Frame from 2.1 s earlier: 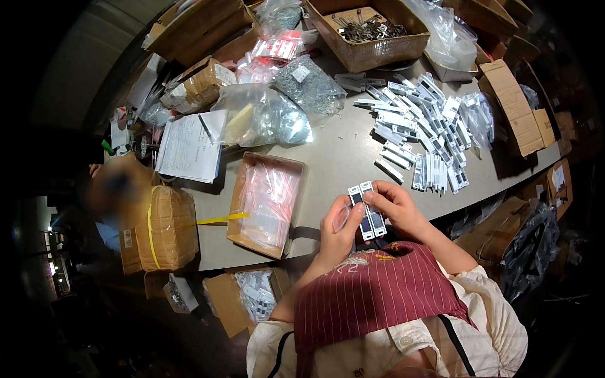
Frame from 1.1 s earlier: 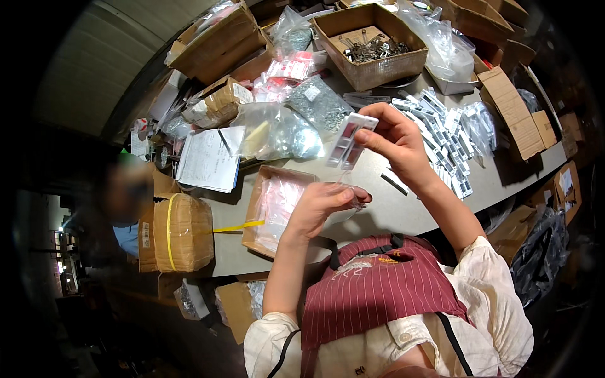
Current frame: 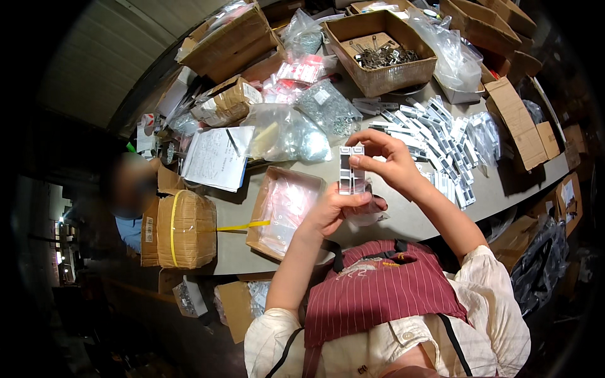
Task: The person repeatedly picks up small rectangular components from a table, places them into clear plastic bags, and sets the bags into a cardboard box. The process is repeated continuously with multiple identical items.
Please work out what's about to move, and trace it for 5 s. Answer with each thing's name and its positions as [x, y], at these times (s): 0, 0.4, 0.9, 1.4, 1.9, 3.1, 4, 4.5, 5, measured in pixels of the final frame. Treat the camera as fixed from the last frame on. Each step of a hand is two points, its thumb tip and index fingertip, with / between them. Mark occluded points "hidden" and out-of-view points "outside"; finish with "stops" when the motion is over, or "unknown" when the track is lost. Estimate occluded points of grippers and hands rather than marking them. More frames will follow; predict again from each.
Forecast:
pair of white rectangular latch components: [352, 172] [352, 163] [351, 188] [342, 192] [358, 188] [268, 256] hidden hidden hidden
small clear zip bag: [365, 208] [362, 206] [362, 205] [343, 194] [357, 187] [267, 254] hidden hidden hidden
left hand: [367, 195]/[370, 186] [363, 186]/[367, 185] [361, 185]/[366, 170] [350, 190]/[352, 164] [340, 179]/[341, 174] [244, 264]/[246, 257] [255, 307]/[251, 306] [300, 206]/[289, 196] [311, 197]/[311, 193]
right hand: [354, 162]/[351, 147] [358, 150]/[351, 137] [349, 168]/[340, 165] [356, 184]/[358, 178] [368, 176]/[369, 169] [292, 222]/[289, 215] [296, 190]/[292, 185] [300, 158]/[308, 172] [322, 172]/[314, 169]

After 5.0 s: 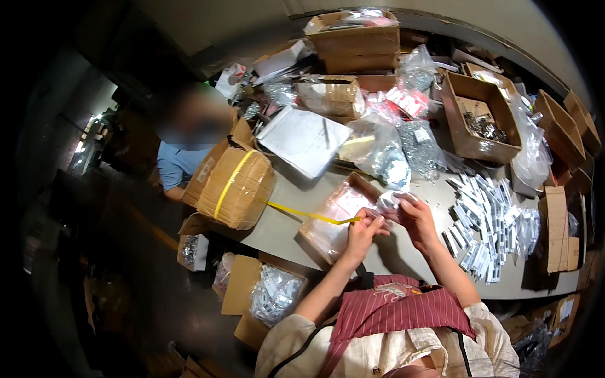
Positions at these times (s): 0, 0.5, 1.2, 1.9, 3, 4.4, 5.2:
small clear zip bag: [388, 205] [382, 227] [399, 257] [393, 252] [396, 243] [389, 237] [388, 238]
left hand: [380, 217]/[381, 214] [379, 223]/[381, 216] [396, 237]/[393, 235] [397, 242]/[392, 234] [392, 243]/[395, 231] [390, 235]/[391, 228] [391, 237]/[393, 230]
right hand: [403, 200]/[394, 194] [398, 248]/[398, 245] [406, 249]/[406, 246] [414, 250]/[405, 237] [411, 257]/[400, 245] [439, 217]/[430, 203] [421, 224]/[420, 218]

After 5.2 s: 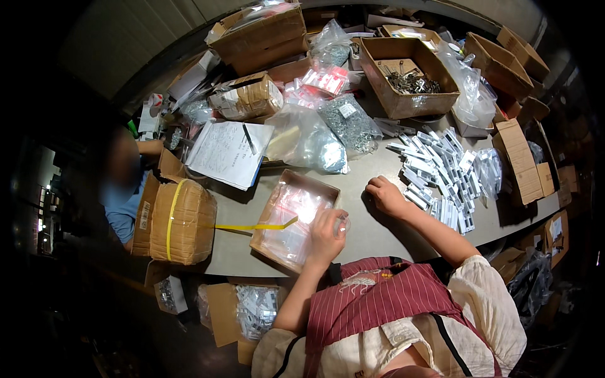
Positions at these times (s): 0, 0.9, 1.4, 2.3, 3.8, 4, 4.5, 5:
small clear zip bag: [341, 225] [361, 222] [362, 227] [365, 240] [362, 236] [358, 244] stops
pair of white rectangular latch components: hidden hidden hidden hidden [380, 235] [380, 243] [379, 247] [375, 247]
single white rectangular latch component: hidden hidden hidden [378, 222] [373, 211] stops
left hand: [344, 223]/[343, 216] [371, 225]/[370, 215] [368, 229]/[366, 219] [374, 224]/[373, 222] [374, 228]/[376, 226] [367, 236]/[373, 233] [370, 239]/[372, 236] [372, 237]/[370, 239]
right hand: [374, 198]/[370, 193] [374, 196]/[380, 192] [369, 220]/[370, 213] [391, 219]/[390, 215] [383, 223]/[381, 222] [385, 229]/[379, 231] [384, 236]/[381, 236] [378, 238]/[380, 240]

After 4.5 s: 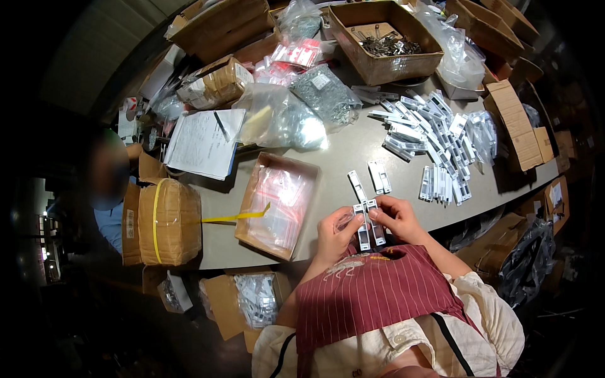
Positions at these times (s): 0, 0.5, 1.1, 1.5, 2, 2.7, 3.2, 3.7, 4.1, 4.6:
small clear zip bag: [344, 223] [344, 222] [345, 228] [346, 234] [348, 235] [342, 234] [343, 236] [342, 237] [338, 217] [337, 218]
pair of white rectangular latch components: [369, 225] [365, 224] [369, 225] [366, 228] [367, 229] [362, 228] [362, 230] [361, 230] [370, 203] [341, 158]
left hand: [358, 217]/[360, 213] [360, 215]/[359, 216] [360, 216]/[363, 220] [361, 231]/[358, 224] [365, 235]/[362, 220] [360, 235]/[358, 221] [361, 237]/[358, 221] [361, 238]/[358, 224] [348, 218]/[349, 206] [339, 200]/[347, 195]
right hand: [372, 213]/[370, 213] [367, 215]/[369, 216] [367, 214]/[372, 216] [366, 226]/[361, 216] [367, 226]/[366, 221] [365, 226]/[362, 213] [365, 227]/[361, 213] [363, 229]/[362, 219] [371, 202]/[366, 191] [350, 160]/[343, 140]

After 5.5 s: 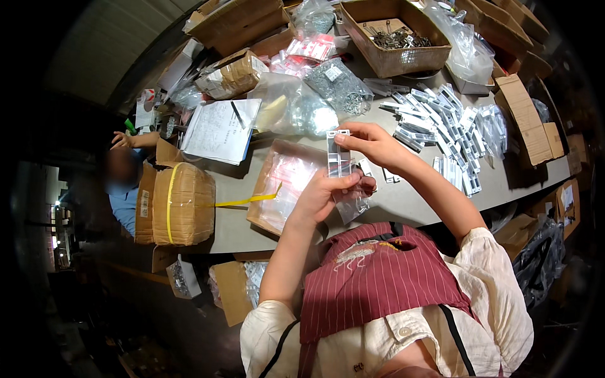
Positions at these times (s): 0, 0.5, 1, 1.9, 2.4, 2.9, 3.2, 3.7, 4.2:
small clear zip bag: [350, 198] [351, 197] [341, 188] [342, 168] [337, 177] [315, 186] [291, 204] [291, 213] [274, 231]
pair of white rectangular latch components: [338, 156] [340, 165] [341, 187] [344, 170] [338, 179] [314, 192] [292, 209] [292, 215] [277, 232]
left hand: [356, 175]/[358, 170] [357, 179]/[363, 168] [345, 177]/[353, 160] [322, 158]/[322, 154] [330, 164]/[328, 158] [294, 171]/[292, 167] [264, 194]/[264, 191] [297, 225]/[296, 220] [278, 243]/[284, 235]
right hand: [338, 139]/[331, 140] [338, 146]/[338, 143] [345, 170]/[346, 161] [349, 160]/[351, 150] [342, 164]/[344, 157] [335, 175]/[338, 166] [299, 183]/[303, 176] [280, 193]/[287, 203] [261, 221]/[272, 217]

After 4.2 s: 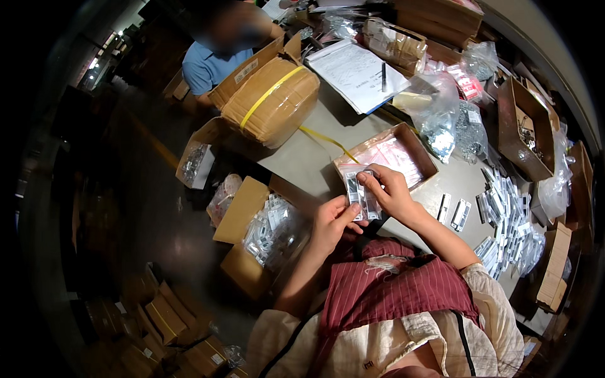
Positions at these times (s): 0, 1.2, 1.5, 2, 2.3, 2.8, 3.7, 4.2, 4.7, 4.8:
small clear zip bag: hidden [389, 175] [400, 206] [435, 198] [437, 206] [437, 216] [439, 217] [436, 226] hidden hidden
left hand: [358, 205]/[363, 202] [316, 190]/[316, 182] [384, 190]/[393, 169] [421, 201]/[416, 196] [432, 211]/[434, 199] [433, 205]/[429, 205] [439, 216]/[436, 211] [434, 223]/[437, 212] [429, 215]/[441, 201] [424, 218]/[438, 206]
right hand: [360, 176]/[366, 180] [388, 170]/[389, 172] [405, 194]/[405, 203] [445, 203]/[443, 199] [444, 215]/[446, 201] [445, 224]/[445, 211] [453, 233]/[451, 214] [444, 232]/[448, 222] [432, 249]/[428, 226] [427, 252]/[421, 230]

